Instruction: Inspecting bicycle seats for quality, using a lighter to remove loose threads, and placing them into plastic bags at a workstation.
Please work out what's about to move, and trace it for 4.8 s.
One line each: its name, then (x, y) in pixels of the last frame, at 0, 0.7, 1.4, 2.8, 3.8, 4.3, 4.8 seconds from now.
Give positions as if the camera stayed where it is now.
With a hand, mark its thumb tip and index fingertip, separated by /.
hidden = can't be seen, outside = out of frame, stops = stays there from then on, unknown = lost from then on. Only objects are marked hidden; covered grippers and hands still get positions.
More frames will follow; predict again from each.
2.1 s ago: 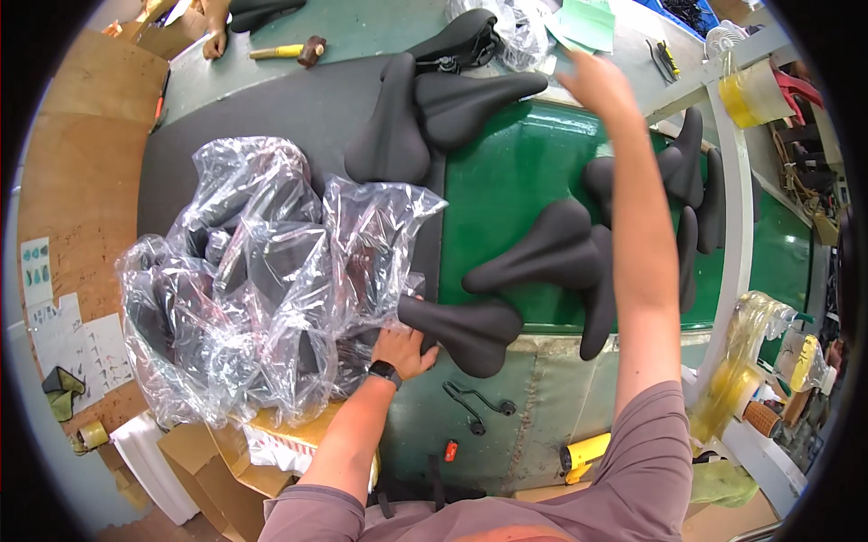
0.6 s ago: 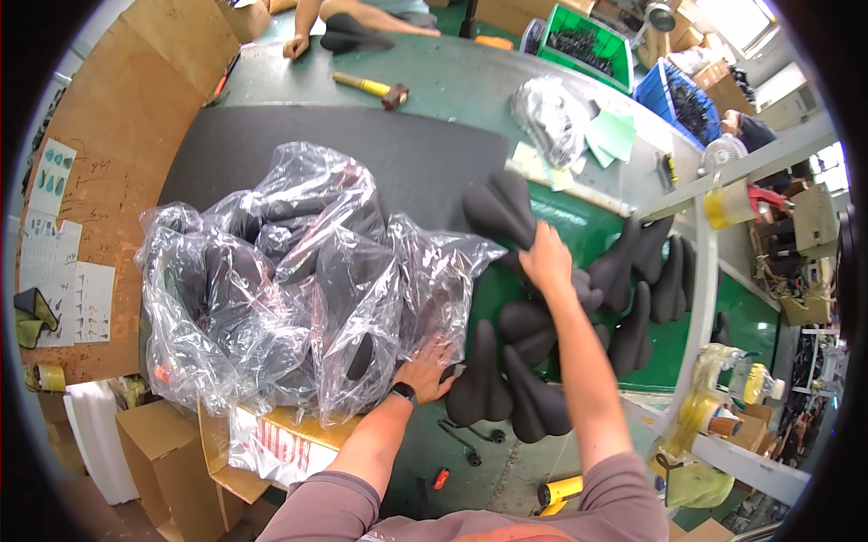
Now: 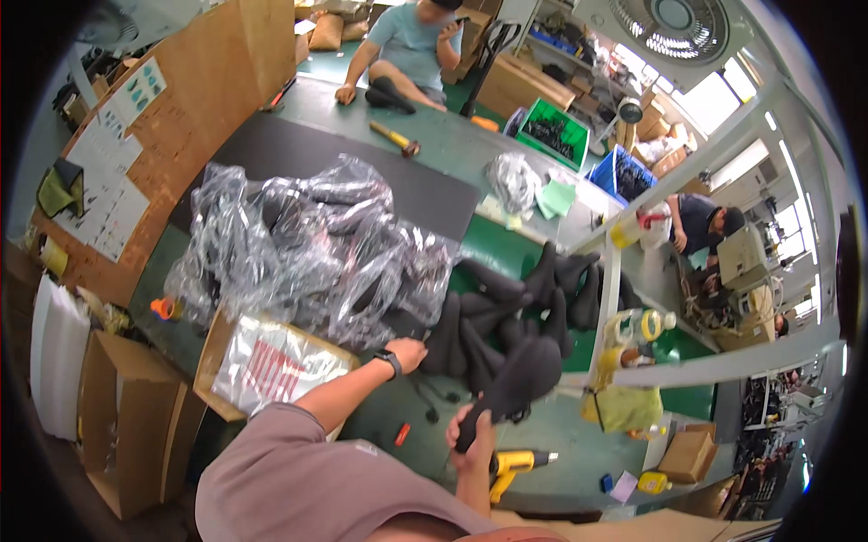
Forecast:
black bicycle seat: (517, 383) (359, 384) (339, 392) (385, 437) (408, 438) stops
black bent metal seat rail: (437, 398) (437, 398) (437, 398) (418, 439) (387, 423) (383, 436) (377, 456)
left hand: (426, 352)/(416, 355) (345, 440)/(355, 404) (265, 371)/(274, 353) (387, 473)/(376, 456) (402, 470)/(373, 454) stops
right hand: (488, 417)/(482, 391) (345, 439)/(298, 460) (335, 445)/(287, 467) (417, 454)/(423, 446) (402, 419)/(405, 422) (398, 436)/(402, 434) (395, 457)/(399, 457)

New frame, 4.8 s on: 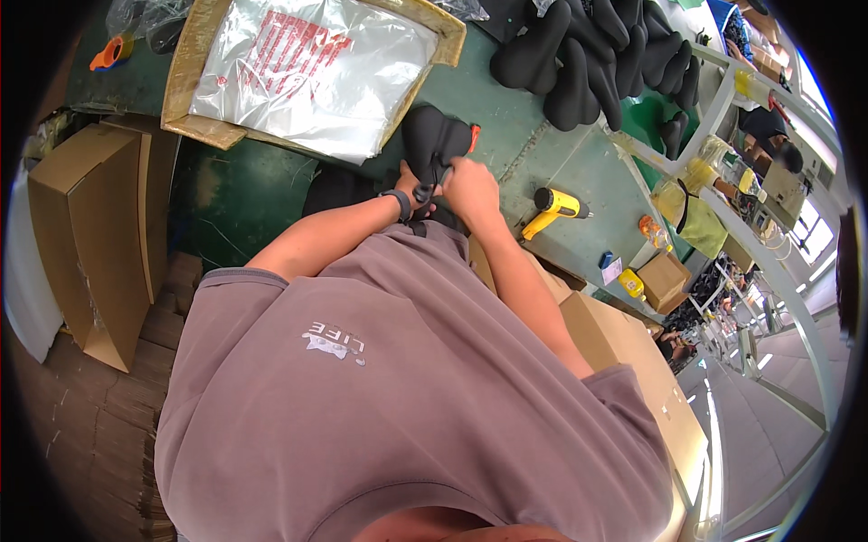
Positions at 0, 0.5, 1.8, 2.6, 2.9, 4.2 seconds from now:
black bicycle seat: (431, 145) (427, 138) (450, 184) (390, 84) (340, 43) outside
black bent metal seat rail: (437, 169) (442, 125) (495, 168) stops
clear plastic bag with red print: (312, 70) (312, 70) (311, 56) (292, 50) (255, 74) outside
left hand: (444, 190)/(403, 163) (441, 181)/(407, 155) (386, 86)/(375, 83) (315, 55)/(324, 58) (317, 96)/(324, 99) outside
right hand: (456, 173)/(456, 171) (464, 124)/(465, 121) (431, 201)/(441, 196) (381, 130)/(391, 108) (360, 108)/(342, 85) outside

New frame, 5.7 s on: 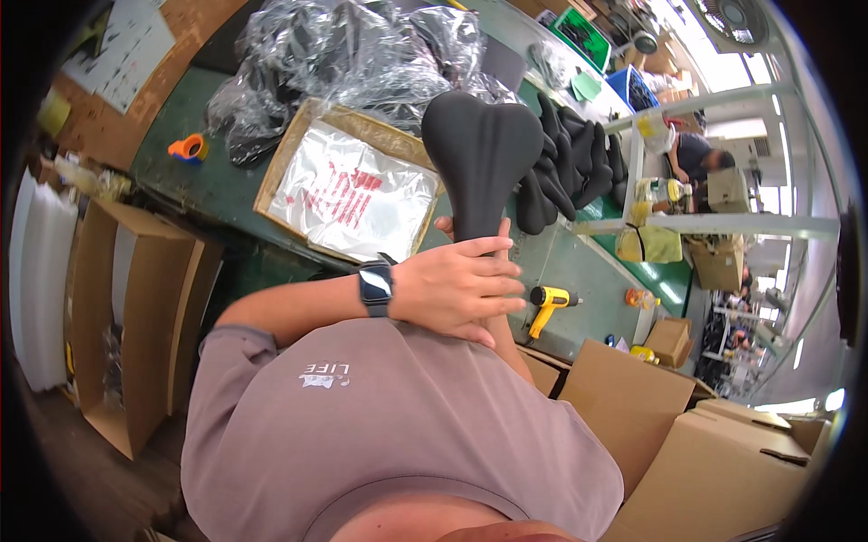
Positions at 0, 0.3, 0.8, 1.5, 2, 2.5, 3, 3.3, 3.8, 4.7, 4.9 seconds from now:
black bicycle seat: (480, 160) (453, 220) (465, 195) (432, 276) (417, 284) (424, 287) (418, 281) (414, 280) (426, 279) (442, 257) (466, 232)
left hand: (483, 311)/(505, 290) (486, 150)/(484, 119) (454, 236)/(473, 237) (421, 278)/(430, 295) (397, 292)/(407, 315) (409, 281)/(421, 300) (400, 286)/(411, 308) (392, 285)/(403, 307) (404, 285)/(415, 300) (404, 264)/(423, 293) (426, 242)/(450, 276)
right hand: (511, 227)/(449, 241) (492, 250)/(430, 285) (496, 245)/(444, 283) (407, 254)/(423, 245) (407, 236)/(413, 247) (411, 248)/(415, 250) (425, 251)/(428, 247) (425, 246)/(427, 250) (393, 259)/(405, 253) (490, 219)/(473, 216) (509, 238)/(494, 232)

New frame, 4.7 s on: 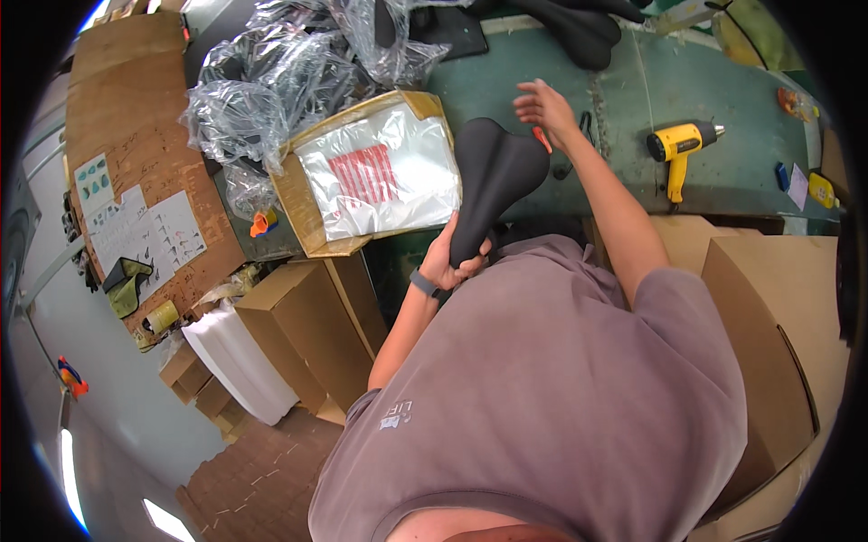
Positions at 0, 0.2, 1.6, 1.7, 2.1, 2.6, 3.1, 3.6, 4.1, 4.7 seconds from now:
black bicycle seat: (494, 173) (479, 150) (419, 146) (429, 146) (428, 158) (414, 150) (355, 68) (298, 22) hidden hidden
black bicycle seat: (580, 34) (580, 34) (580, 34) (580, 34) (580, 34) (580, 34) (580, 34) (582, 29) (468, 24) (402, 190)
clear plastic bag with red print: (376, 173) (376, 173) (370, 157) (371, 160) (365, 180) (323, 210) (347, 44) (296, 17) hidden hidden
left hand: (451, 212)/(486, 230) (433, 201)/(478, 223) (416, 148)/(426, 150) (399, 153)/(407, 154) (356, 174)/(362, 173) (352, 251)/(351, 239) (316, 57)/(336, 46) (344, 110)/(347, 100) (431, 188)/(418, 164) (258, 174)/(241, 131)
right hand: (536, 82)/(518, 88) (559, 104)/(542, 102) (436, 190)/(436, 165) (445, 190)/(444, 160) (453, 190)/(440, 156) (430, 185)/(433, 145) (442, 95)/(440, 48) (532, 33)/(536, 6) (518, 126)/(452, 132) (486, 235)/(421, 273)

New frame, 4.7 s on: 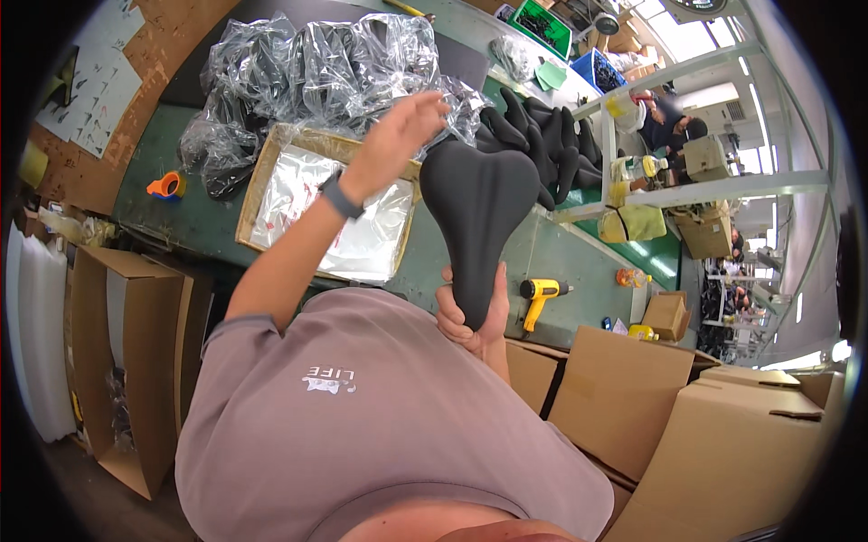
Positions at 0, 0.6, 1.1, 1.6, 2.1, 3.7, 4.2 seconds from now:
black bicycle seat: (477, 210) (522, 258) (419, 230) (399, 184) (442, 200) (409, 66) hidden
black bicycle seat: (529, 183) (529, 183) (529, 183) (529, 183) (529, 183) (503, 199) (425, 245)
clear plastic bag with red print: (332, 214) (331, 213) (322, 210) (318, 213) (438, 185) (408, 69) hidden
left hand: (451, 125)/(452, 97) (389, 233)/(380, 230) (359, 220)/(362, 224) (258, 215)/(268, 209) (410, 243)/(408, 243) (354, 203)/(354, 178) (459, 208)/(469, 179)
right hand: (503, 262)/(447, 274) (475, 310)/(482, 296) (410, 263)/(413, 255) (400, 236)/(388, 223) (434, 223)/(441, 209) (505, 249)/(493, 242) (464, 255)/(407, 283)

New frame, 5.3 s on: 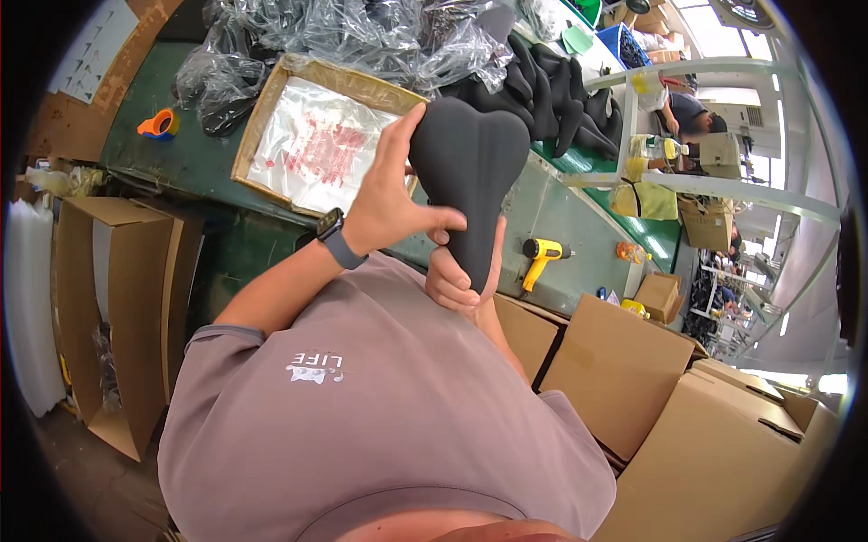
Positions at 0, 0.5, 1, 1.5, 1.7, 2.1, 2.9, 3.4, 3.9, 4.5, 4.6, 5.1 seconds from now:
black bicycle seat: (468, 169) (508, 200) (462, 204) (400, 187) (392, 194) (419, 171) outside outside outside hidden hidden hidden
black bicycle seat: (500, 107) (500, 107) (500, 107) (500, 107) (500, 107) (500, 107) (500, 107) (472, 114) (521, 166) (464, 174) (491, 174) (484, 196)
clear plastic bag with red print: (323, 149) (323, 149) (336, 152) (330, 151) (341, 149) (416, 133) outside outside outside hidden hidden hidden
left hand: (462, 199)/(430, 109) (370, 165)/(361, 165) (357, 157)/(347, 144) (366, 176)/(361, 168) (358, 152)/(363, 153) (392, 172)/(394, 168) (414, 3)/(413, 8) (385, 87)/(373, 58) (455, 158)/(458, 126) (443, 71)/(433, 67) (404, 107)/(391, 111) (382, 178)/(378, 179)
right hand: (506, 217)/(448, 237) (473, 242)/(472, 233) (431, 249)/(453, 233) (406, 226)/(428, 194) (413, 231)/(421, 195) (423, 218)/(446, 184) (512, 91)/(527, 79) (482, 149)/(495, 141) (521, 207)/(482, 188) (509, 237)/(463, 239) (529, 251)/(479, 248) (459, 252)/(470, 240)

